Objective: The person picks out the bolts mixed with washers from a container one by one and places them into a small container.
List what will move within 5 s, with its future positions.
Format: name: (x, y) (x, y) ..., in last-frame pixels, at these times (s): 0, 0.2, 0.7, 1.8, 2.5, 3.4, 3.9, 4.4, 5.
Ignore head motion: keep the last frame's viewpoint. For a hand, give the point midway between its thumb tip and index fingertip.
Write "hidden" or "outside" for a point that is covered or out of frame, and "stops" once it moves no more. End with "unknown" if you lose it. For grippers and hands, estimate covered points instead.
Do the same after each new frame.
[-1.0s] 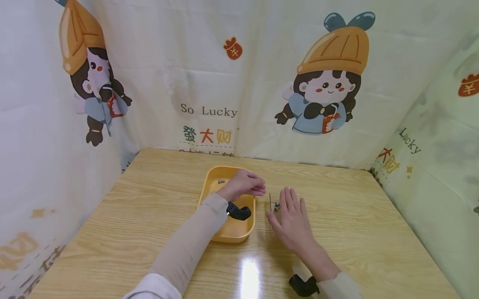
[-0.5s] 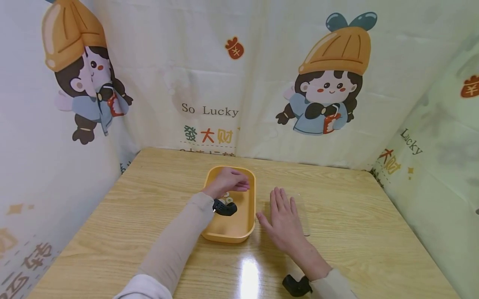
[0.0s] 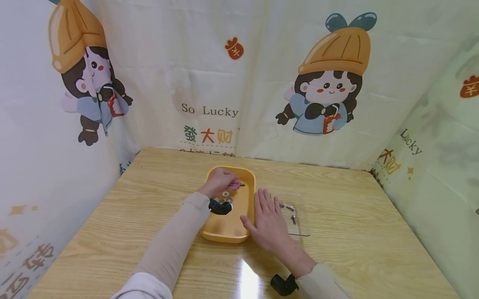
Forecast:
small silver bolt: (235, 184) (235, 184) (239, 183) (248, 189) (251, 193) (255, 187) (269, 190) (280, 196) (289, 204)
left hand: (238, 179) (234, 180) (237, 181) (246, 185) (251, 189) (257, 184) (270, 187) (283, 193) (293, 201)

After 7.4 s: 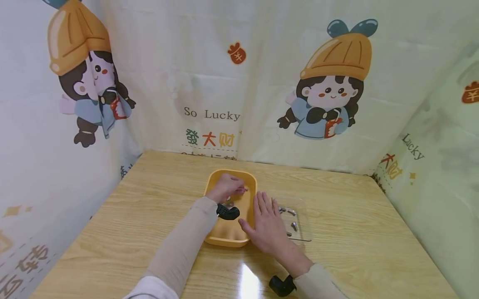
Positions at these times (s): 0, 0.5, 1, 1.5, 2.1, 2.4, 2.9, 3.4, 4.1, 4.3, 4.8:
small silver bolt: (245, 189) (247, 190) (251, 193) (252, 195) (250, 191) (252, 188) (260, 186) (273, 190) (286, 200) (290, 203) (291, 211)
left hand: (243, 186) (245, 186) (250, 190) (252, 190) (252, 188) (253, 187) (262, 185) (274, 189) (289, 199) (292, 202) (292, 204)

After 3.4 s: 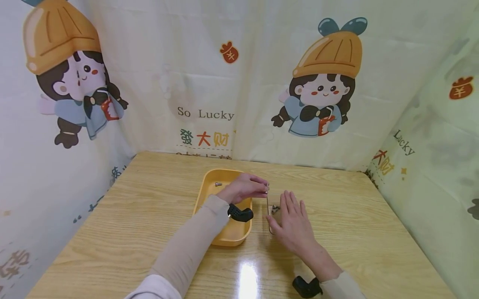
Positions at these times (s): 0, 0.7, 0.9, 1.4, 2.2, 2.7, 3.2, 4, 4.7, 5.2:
small silver bolt: (267, 189) (280, 198) (284, 201) (286, 209) (286, 214) stops
small silver bolt: (218, 184) (218, 184) (218, 184) (218, 184) (218, 184) (218, 184) hidden hidden hidden (228, 183)
left hand: (268, 188) (284, 197) (286, 200) (287, 202) (276, 191) (261, 182) (245, 178) (223, 179) (221, 179) (226, 181)
right hand: (275, 207) (288, 211) stops

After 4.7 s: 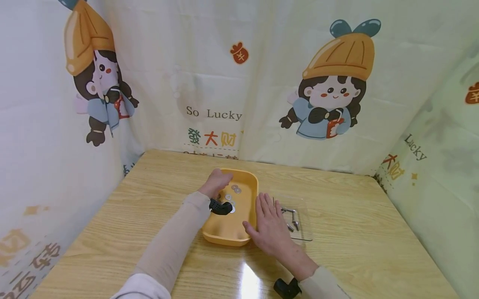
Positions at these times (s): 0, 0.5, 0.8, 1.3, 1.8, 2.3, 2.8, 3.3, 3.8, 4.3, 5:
small silver bolt: hidden (235, 183) (239, 186) (248, 189) (251, 193) (254, 196) (253, 197) (258, 192) (273, 195) (287, 203) (294, 212)
left hand: (228, 179) (233, 181) (239, 183) (246, 187) (251, 193) (254, 195) (252, 193) (258, 187) (275, 191) (290, 200) (294, 210)

